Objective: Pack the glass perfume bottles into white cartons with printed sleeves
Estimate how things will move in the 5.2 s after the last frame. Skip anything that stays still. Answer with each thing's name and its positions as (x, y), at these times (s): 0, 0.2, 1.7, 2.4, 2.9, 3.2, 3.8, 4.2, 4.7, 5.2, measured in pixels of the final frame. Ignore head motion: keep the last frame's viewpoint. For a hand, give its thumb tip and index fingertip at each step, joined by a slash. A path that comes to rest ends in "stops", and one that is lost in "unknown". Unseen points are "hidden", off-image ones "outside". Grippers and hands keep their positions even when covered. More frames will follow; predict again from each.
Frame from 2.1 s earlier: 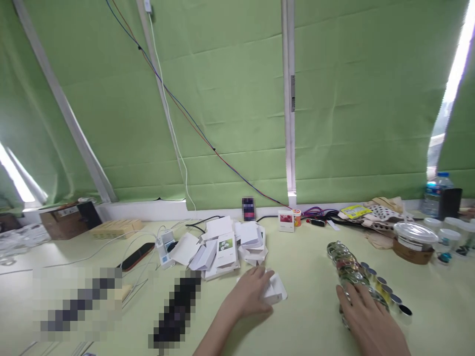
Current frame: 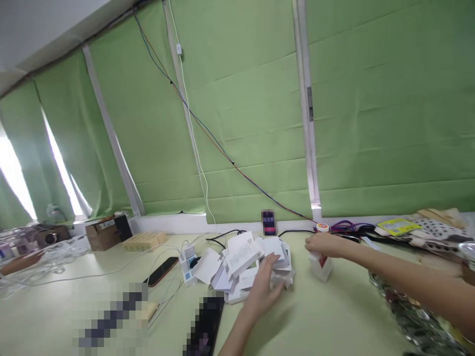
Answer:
white carton with pink flower print: (321, 263) (323, 321) (313, 303) (282, 333) (267, 289) (281, 290) (282, 289) (246, 239) (247, 244) (246, 250)
white inner tray with lid: hidden hidden hidden (324, 326) (329, 319) (357, 330) (357, 330) (357, 330) (334, 321) (327, 327)
left hand: (283, 281)/(280, 256) (328, 340)/(318, 279) (318, 322)/(308, 271) outside/(298, 308) (262, 298)/(258, 262) (258, 275)/(271, 266) (264, 279)/(273, 278) (242, 236)/(229, 234) (245, 249)/(228, 245) (305, 302)/(307, 278)
right hand: (308, 251)/(310, 248) (321, 284)/(320, 284) (324, 302)/(310, 305) (339, 327)/(328, 326) (347, 323)/(345, 329) (310, 333)/(298, 311) (305, 312)/(302, 325) (322, 315)/(311, 304) (335, 327)/(328, 332) (327, 335)/(311, 302)

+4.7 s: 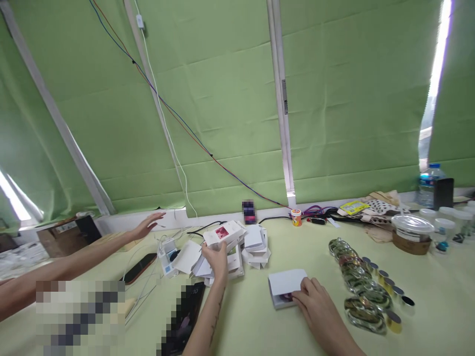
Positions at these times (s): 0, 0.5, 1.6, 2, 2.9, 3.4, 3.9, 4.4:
white inner tray with lid: (287, 287) (285, 294) (188, 256) stops
round pink glass perfume bottle: (286, 297) (286, 289) (294, 291) (295, 290) (294, 274) (310, 300) (366, 339) (366, 335)
gold bottle cap: hidden hidden hidden hidden (307, 294) (361, 310) (424, 328) (422, 314)
left hand: (222, 241)/(205, 238) (275, 279)/(277, 259) (187, 247)/(188, 251) (256, 266)/(258, 253) (288, 276)/(302, 274) (332, 324)/(308, 297) (371, 344)/(358, 324) outside/(343, 290)
right hand: (298, 295)/(292, 299) (293, 302)/(281, 279) (300, 300)/(294, 277) (313, 302)/(309, 300) (304, 299)/(302, 296) unknown

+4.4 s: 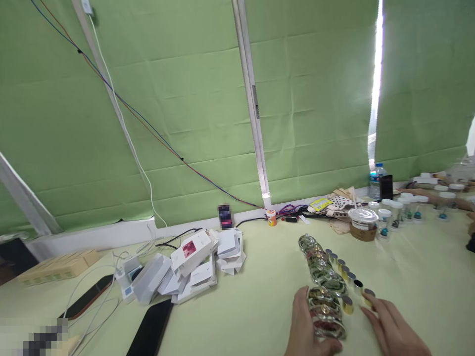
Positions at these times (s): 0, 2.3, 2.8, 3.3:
round pink glass perfume bottle: (327, 327) (328, 290) (317, 276) (319, 273)
gold bottle cap: (369, 298) (377, 303) (377, 303) hidden
row of green glass perfume bottles: (321, 270) (314, 257) (306, 248) (306, 247)
right hand: (365, 312)/(357, 299) (327, 257)/(322, 254) (316, 247)/(311, 245) (338, 263)/(338, 250)

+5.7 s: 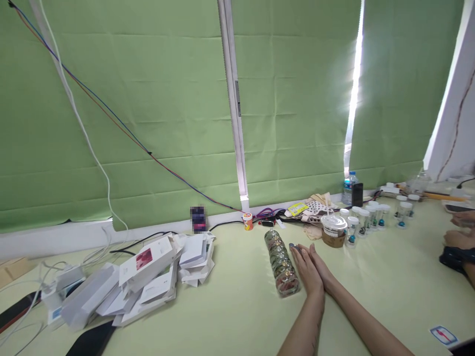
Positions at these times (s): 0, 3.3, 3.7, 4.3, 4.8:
row of gold bottle caps: (307, 263) hidden hidden (293, 261) (293, 261)
right hand: (307, 243)/(295, 245) (288, 295)/(289, 261) (290, 290)/(293, 262) (221, 323)/(215, 332) (222, 326)/(220, 333)

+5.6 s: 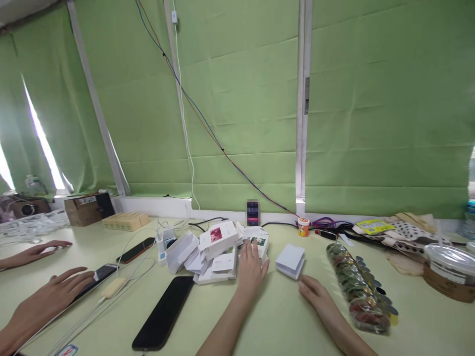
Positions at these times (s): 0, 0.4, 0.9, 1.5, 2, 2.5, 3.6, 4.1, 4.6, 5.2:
white carton with green flower print: (257, 242) (260, 244) (297, 274) (280, 284) (279, 274) (282, 269) (290, 260) (290, 260) (289, 256) (286, 268)
left hand: (265, 258)/(258, 241) (260, 259)/(253, 237) (280, 266)/(283, 260) (270, 262)/(268, 269) (263, 256)/(264, 265) (264, 256)/(264, 254) (288, 282)/(280, 253) (288, 284)/(281, 254) (288, 283)/(281, 254) (280, 271)/(283, 261)
right hand: (300, 282)/(296, 277) (295, 287)/(292, 290) (306, 275)/(301, 267) (296, 268)/(286, 275) (296, 287)/(289, 262) (299, 282)/(291, 260) (305, 274)/(300, 255) (305, 274)/(300, 256) (308, 272)/(303, 255) (299, 279)/(296, 268)

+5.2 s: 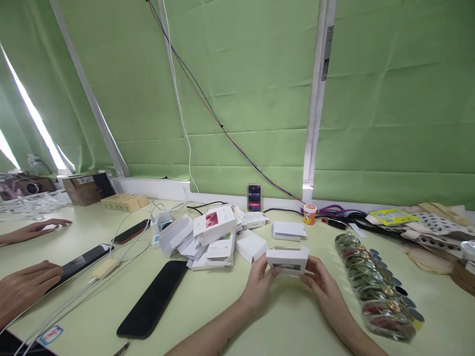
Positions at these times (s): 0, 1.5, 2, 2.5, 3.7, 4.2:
white carton with green flower print: (287, 260) (289, 253) (288, 259) (303, 292) (284, 264) (292, 265)
left hand: (281, 264)/(284, 252) (286, 271)/(291, 261) (285, 268)/(290, 263) (292, 287)/(298, 278) (267, 247)/(281, 247) (279, 259)/(278, 258)
right hand: (302, 272)/(299, 259) (305, 278)/(302, 250) (302, 275)/(292, 272) (305, 280)/(296, 274) (301, 275)/(296, 254) (302, 276)/(290, 261)

